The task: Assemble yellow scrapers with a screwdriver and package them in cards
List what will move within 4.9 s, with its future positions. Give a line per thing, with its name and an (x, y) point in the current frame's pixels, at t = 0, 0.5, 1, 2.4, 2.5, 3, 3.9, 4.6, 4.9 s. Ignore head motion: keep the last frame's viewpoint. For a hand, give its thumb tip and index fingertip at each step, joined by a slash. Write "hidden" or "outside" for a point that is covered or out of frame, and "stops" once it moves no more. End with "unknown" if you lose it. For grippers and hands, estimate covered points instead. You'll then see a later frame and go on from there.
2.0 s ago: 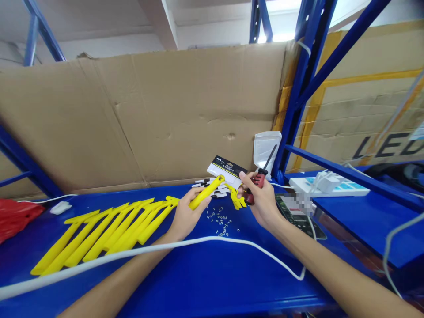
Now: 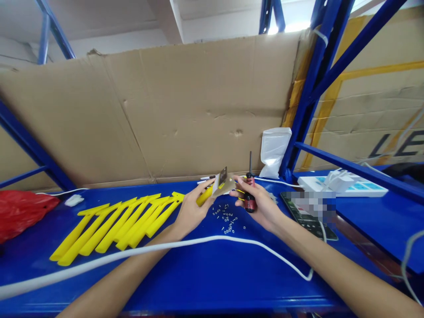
yellow scraper with card sleeve: (212, 189) (198, 201) (205, 210) (173, 210) (175, 212) stops
red-handled screwdriver: (250, 182) (246, 184) (244, 187) (245, 186) (246, 185) (244, 186) (243, 186) (260, 180) (261, 179)
yellow scraper handle: (161, 216) (161, 216) (161, 216) (161, 216) (161, 216) (145, 203) (156, 190) (175, 207) (180, 214)
left hand: (217, 195)/(217, 183) (205, 180)/(207, 199) (216, 201)/(223, 215) (186, 191)/(179, 203) (186, 191)/(177, 206) (155, 198)/(151, 198) (159, 172)/(159, 172) (176, 182)/(176, 184) (185, 189)/(187, 190)
right hand: (235, 179)/(233, 177) (226, 195)/(227, 178) (224, 194)/(235, 193) (230, 189)/(234, 192) (230, 189)/(234, 192) (230, 190)/(235, 193) (229, 186)/(235, 194) (261, 192)/(264, 190) (260, 192)/(264, 190)

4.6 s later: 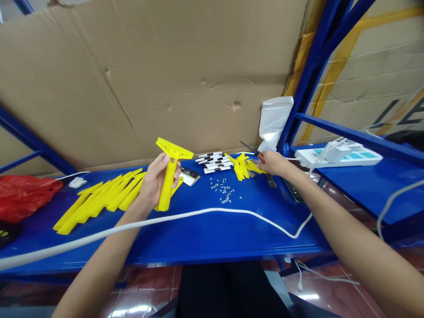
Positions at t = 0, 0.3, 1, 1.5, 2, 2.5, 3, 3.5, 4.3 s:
red-handled screwdriver: (257, 155) (258, 154) (261, 144) (238, 159) (224, 176) (223, 178) (231, 174) (228, 183) (230, 174)
yellow scraper handle: (170, 175) (176, 181) (183, 186) (194, 204) (193, 209) (193, 208) (191, 206) (191, 207) (191, 212)
metal scraper blade: hidden hidden (246, 150) (227, 174) (217, 187) (224, 195) (231, 202) (235, 204) (217, 189)
left hand: (172, 157)/(173, 159) (181, 163)/(184, 165) (194, 170)/(196, 172) (212, 185)/(212, 187) (217, 184)/(216, 191) (224, 187)/(220, 190) (215, 183)/(211, 191) (214, 183)/(210, 192) (220, 189)/(217, 197)
right hand: (258, 166)/(261, 164) (257, 167)/(260, 164) (250, 156)/(256, 154) (221, 171)/(234, 169) (210, 190)/(232, 186) (212, 187)/(231, 186) (221, 188)/(235, 184) (226, 200)/(233, 191) (211, 187)/(227, 183)

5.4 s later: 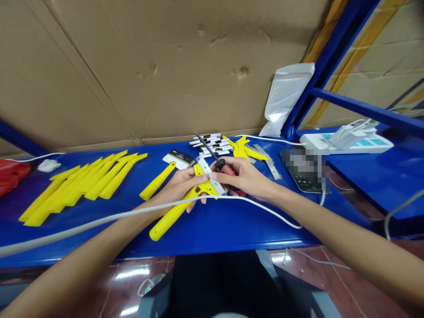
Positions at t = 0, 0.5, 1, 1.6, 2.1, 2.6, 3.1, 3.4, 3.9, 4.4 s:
red-handled screwdriver: (223, 166) (235, 154) (224, 167) (219, 168) (218, 169) (255, 141) (258, 137) (270, 123) (249, 143) (241, 148)
metal scraper blade: (211, 176) (226, 165) (218, 173) (216, 179) (213, 180) (206, 171) (206, 171) (206, 171) (210, 174) (209, 173)
yellow clamp plate: hidden hidden hidden hidden hidden hidden hidden (246, 127) (231, 146) (221, 157)
left hand: (216, 176)/(212, 179) (215, 172)/(209, 184) (217, 175)/(214, 182) (217, 176)/(215, 186) (216, 177)/(210, 190) (207, 168)/(204, 179) (207, 169)/(205, 180) (207, 170)/(204, 181) stops
right hand: (208, 178)/(211, 174) (216, 157)/(223, 161) (208, 175)/(214, 165) (207, 182)/(216, 175) (205, 180)/(218, 175) (251, 155)/(254, 148) (257, 143)/(257, 139) (246, 127)/(253, 122) (227, 142)/(235, 146) (223, 150)/(230, 143)

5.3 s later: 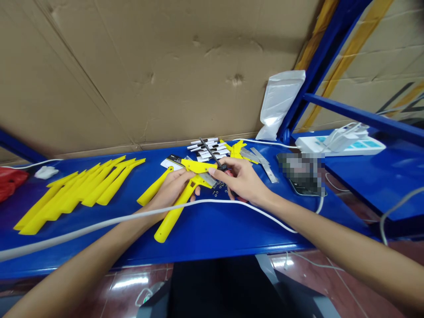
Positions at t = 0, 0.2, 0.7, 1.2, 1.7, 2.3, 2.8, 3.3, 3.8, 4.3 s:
red-handled screwdriver: (222, 167) (224, 166) (221, 173) (223, 173) (220, 175) (224, 175) stops
yellow scraper handle: (180, 203) (180, 204) (184, 206) (182, 209) (181, 215) (186, 211) (187, 208) stops
metal scraper blade: (205, 178) (206, 178) (207, 178) (208, 181) (213, 194) (214, 178) (216, 181) stops
yellow clamp plate: (199, 166) (201, 165) (199, 168) (199, 170) (208, 180) (210, 183) stops
left hand: (200, 173)/(200, 177) (201, 172)/(201, 177) (207, 177)/(206, 177) (207, 173)/(207, 178) (212, 184)/(212, 195) (212, 185)/(215, 187) (213, 184)/(215, 184) (212, 184)/(210, 187) (211, 187)/(209, 194) (211, 185)/(209, 194)

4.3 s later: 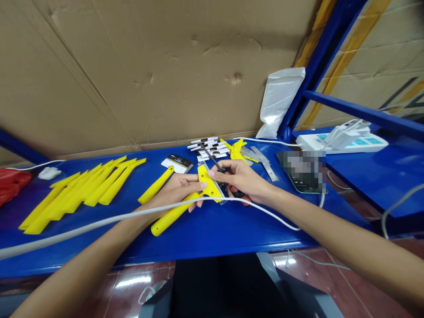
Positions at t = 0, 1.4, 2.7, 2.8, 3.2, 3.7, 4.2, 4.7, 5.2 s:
red-handled screwdriver: (223, 172) (228, 158) (239, 177) (240, 178) (240, 178) (241, 162) (231, 173) (235, 165) (239, 164)
yellow scraper handle: (184, 206) (183, 196) (192, 193) (191, 192) (190, 192) (191, 192) (199, 209) (198, 206) (193, 200)
metal scraper blade: (214, 182) (208, 166) (201, 156) (200, 156) (198, 156) (201, 158) (219, 170) (218, 170) (209, 163)
yellow clamp plate: (210, 185) (205, 169) (199, 160) (198, 160) (196, 160) (199, 162) (216, 175) (216, 175) (207, 167)
left hand: (211, 184)/(209, 192) (204, 174)/(200, 191) (201, 164)/(196, 171) (200, 163)/(194, 171) (199, 163)/(193, 170) (202, 165)/(198, 171) (221, 177)/(218, 184) (217, 176)/(217, 180) (209, 170)/(204, 177)
right hand: (205, 175)/(212, 177) (213, 157)/(214, 164) (234, 190)/(237, 190) (234, 189)/(238, 189) (234, 188)/(239, 187) (228, 171)/(233, 173) (217, 180)/(225, 182) (217, 173)/(222, 174) (232, 172)/(231, 170)

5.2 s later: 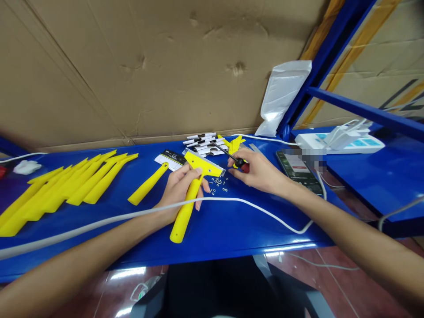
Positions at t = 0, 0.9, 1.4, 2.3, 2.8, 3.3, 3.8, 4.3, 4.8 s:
red-handled screwdriver: (238, 163) (235, 172) (236, 170) (231, 170) (229, 169) (229, 169) (228, 170) (236, 168) (237, 165)
yellow scraper handle: (188, 201) (189, 205) (189, 206) (190, 210) (192, 212) (192, 213) (191, 209) (191, 201) (203, 182)
metal scraper blade: (206, 161) (211, 165) (212, 166) (220, 175) (221, 177) (223, 180) (220, 173) (227, 168) (229, 170)
yellow clamp plate: (203, 165) (208, 169) (209, 170) (218, 181) (220, 184) (221, 185) (217, 179) (222, 174) (224, 172)
left hand: (205, 168)/(200, 176) (209, 172)/(205, 178) (210, 173)/(205, 181) (220, 183)/(217, 191) (223, 186)/(220, 194) (225, 187)/(221, 196) (221, 182)/(219, 189) (220, 182)/(209, 175) (203, 191)/(227, 178)
right hand: (229, 170)/(229, 169) (229, 179)/(229, 181) (229, 176)/(228, 176) (215, 178)/(220, 178) (214, 177)/(219, 177) (214, 179)/(222, 172) (213, 179)/(220, 176) (216, 174)/(227, 178) (219, 169)/(228, 173)

